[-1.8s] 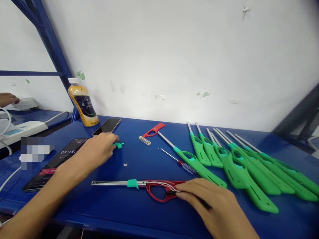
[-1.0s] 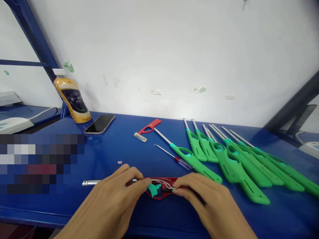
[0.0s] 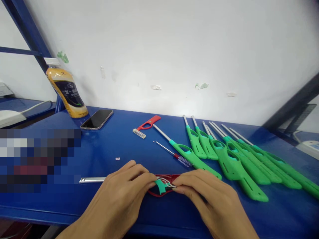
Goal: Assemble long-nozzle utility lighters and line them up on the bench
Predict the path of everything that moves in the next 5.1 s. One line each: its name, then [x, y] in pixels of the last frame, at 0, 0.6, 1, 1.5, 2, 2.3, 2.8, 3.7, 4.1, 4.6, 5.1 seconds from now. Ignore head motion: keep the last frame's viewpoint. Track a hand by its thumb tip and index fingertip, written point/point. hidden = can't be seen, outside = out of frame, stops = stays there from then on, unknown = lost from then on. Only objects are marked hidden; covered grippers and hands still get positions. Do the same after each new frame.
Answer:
red lighter body with metal nozzle: [164, 180] [165, 178] [165, 179] [167, 178] [167, 179] [167, 179] [166, 180] [157, 180] [152, 182] stops
clear fuel tank: [140, 133] [140, 133] [140, 133] [140, 133] [140, 133] [140, 133] [140, 133] [140, 133] [140, 133] [136, 132] [156, 144]
left hand: [148, 175]/[156, 185] [141, 172]/[160, 176] [140, 172]/[158, 174] [155, 179]/[163, 182] [158, 180]/[159, 182] [161, 182]/[161, 180] [159, 181]/[159, 182] [117, 154]/[121, 154] [117, 154]/[116, 162] [117, 150]/[118, 158] [123, 151]/[133, 153]
right hand: [180, 186]/[171, 191] [180, 181]/[171, 187] [181, 180]/[171, 186] [179, 181]/[171, 188] [179, 184]/[170, 191] [178, 183]/[169, 190] [175, 186]/[169, 191] [180, 181]/[171, 173] [184, 167]/[160, 166] [140, 142]/[138, 132] [171, 149]/[159, 146]

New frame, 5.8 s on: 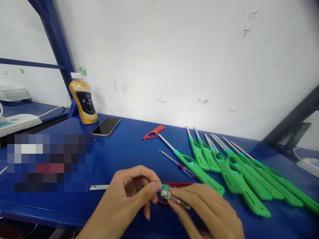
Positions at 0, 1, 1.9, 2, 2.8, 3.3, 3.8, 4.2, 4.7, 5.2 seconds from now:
red lighter body with metal nozzle: [167, 185] [167, 185] [167, 185] [167, 185] [171, 195] [171, 196] [165, 197] stops
green plastic trigger: [165, 189] [165, 189] [165, 189] [165, 189] [168, 198] [169, 199] [172, 200] stops
small white clip: [160, 189] [164, 199] [169, 196] [182, 180] hidden hidden hidden hidden hidden hidden
clear fuel tank: [175, 199] [172, 200] [177, 196] [191, 183] [187, 202] [185, 202] [184, 202] [184, 202] [184, 200] [186, 201]
left hand: [169, 181]/[161, 193] [175, 196]/[161, 209] [170, 186]/[164, 207] [159, 179]/[165, 187] [156, 195]/[170, 194] [158, 197]/[172, 193] [145, 188]/[152, 193] [136, 189]/[149, 201] [132, 193]/[152, 201] [136, 191]/[153, 193]
right hand: [175, 199]/[170, 195] [179, 200]/[172, 196] [185, 197]/[175, 192] [192, 187]/[183, 180] [186, 190]/[176, 194] [187, 189]/[178, 194] [184, 191]/[178, 194] [186, 194]/[176, 193] [184, 193]/[176, 191] [185, 193]/[178, 194]

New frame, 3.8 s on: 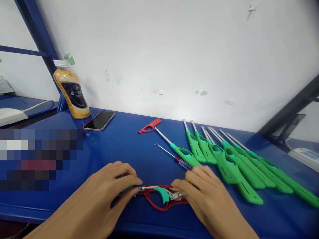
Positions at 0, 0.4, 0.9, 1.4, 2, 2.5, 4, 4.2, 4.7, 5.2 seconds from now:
red lighter body with metal nozzle: [159, 191] [159, 191] [159, 192] [159, 191] [161, 190] [161, 191] [172, 198] stops
clear fuel tank: [179, 195] [179, 196] [179, 194] [181, 194] [181, 195] [182, 196] [188, 183] [188, 183] [187, 185] [186, 186]
left hand: [139, 183]/[146, 188] [130, 184]/[143, 196] [126, 187]/[147, 194] [130, 186]/[148, 187] [125, 188]/[152, 191] [122, 188]/[151, 193] [167, 176]/[175, 183] [166, 177]/[175, 183] [167, 179]/[175, 186] [166, 180]/[174, 188]
right hand: [179, 184]/[173, 187] [181, 188]/[171, 186] [179, 187]/[171, 184] [180, 187]/[173, 187] [182, 182]/[175, 186] [187, 185]/[174, 186] [189, 184]/[185, 187] [189, 183]/[185, 187] [186, 182]/[183, 192] [188, 184]/[184, 194]

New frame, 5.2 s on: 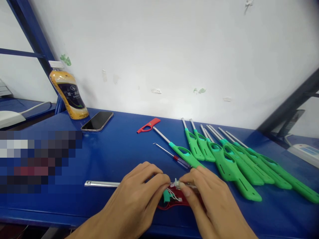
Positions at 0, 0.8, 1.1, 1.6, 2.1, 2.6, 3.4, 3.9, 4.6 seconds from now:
red lighter body with metal nozzle: [168, 198] [168, 199] [168, 199] [169, 197] [169, 198] [169, 198] [169, 198] [169, 191] [167, 190]
clear fuel tank: [184, 185] [181, 187] [179, 187] [182, 184] [181, 185] [180, 185] [178, 187] [181, 185] [176, 190]
left hand: [163, 179]/[172, 187] [160, 181]/[171, 189] [159, 183]/[172, 189] [164, 180]/[173, 187] [164, 181]/[172, 188] [161, 179]/[169, 189] [160, 180]/[169, 188] [158, 196]/[164, 187] [154, 193]/[160, 189]
right hand: [185, 183]/[182, 193] [183, 185]/[179, 194] [182, 186]/[179, 195] [184, 183]/[180, 188] [183, 186]/[178, 186] [182, 184]/[179, 185] [183, 185]/[176, 187] [185, 180]/[178, 182] [178, 192]/[170, 184]

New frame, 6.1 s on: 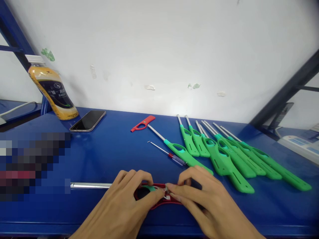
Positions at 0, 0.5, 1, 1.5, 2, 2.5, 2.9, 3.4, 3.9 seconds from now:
red lighter body with metal nozzle: [159, 188] [159, 188] [152, 188] [144, 191] [144, 191] [144, 191] [144, 191] [147, 190] [148, 191]
clear fuel tank: [169, 191] [174, 189] [177, 190] [177, 190] [177, 190] [177, 190] hidden hidden hidden
red lighter cover shell: [145, 123] [145, 123] [145, 123] [143, 123] [141, 120] [175, 150] [164, 194] [160, 194] [161, 194]
left hand: [138, 198]/[165, 190] [136, 196]/[162, 191] [140, 194]/[160, 189] [108, 163]/[123, 157] [105, 163]/[120, 157] [106, 158]/[117, 155] [121, 174]/[137, 168] [130, 186]/[141, 188] [128, 185]/[140, 193]
right hand: [176, 192]/[164, 190] [184, 183]/[171, 179] [181, 148]/[164, 142] [146, 128]/[143, 122] [149, 126]/[145, 120] [181, 158]/[170, 149] [171, 198]/[166, 186] [170, 198]/[163, 187] [174, 202]/[164, 192]

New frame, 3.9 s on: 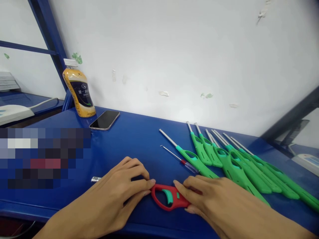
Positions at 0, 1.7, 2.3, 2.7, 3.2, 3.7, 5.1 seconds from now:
red lighter body with metal nozzle: [162, 193] [166, 200] [154, 184] [155, 184] [152, 180] [150, 182] [149, 182]
green plastic trigger: [169, 196] [173, 208] [159, 188] hidden hidden hidden hidden
red lighter cover shell: [177, 198] [184, 211] [171, 190] [172, 191] [170, 187] [167, 192] [167, 192]
left hand: [147, 185]/[157, 194] [121, 195]/[152, 187] [134, 175]/[146, 177] [153, 199]/[167, 186] [135, 182]/[165, 176] [154, 187]/[163, 177] [155, 188]/[162, 177]
right hand: [186, 208]/[178, 196] [184, 224]/[170, 189] [174, 146]/[173, 147] [161, 150]/[158, 141] [159, 145]/[158, 138] [184, 169]/[185, 179] [193, 185]/[188, 191]

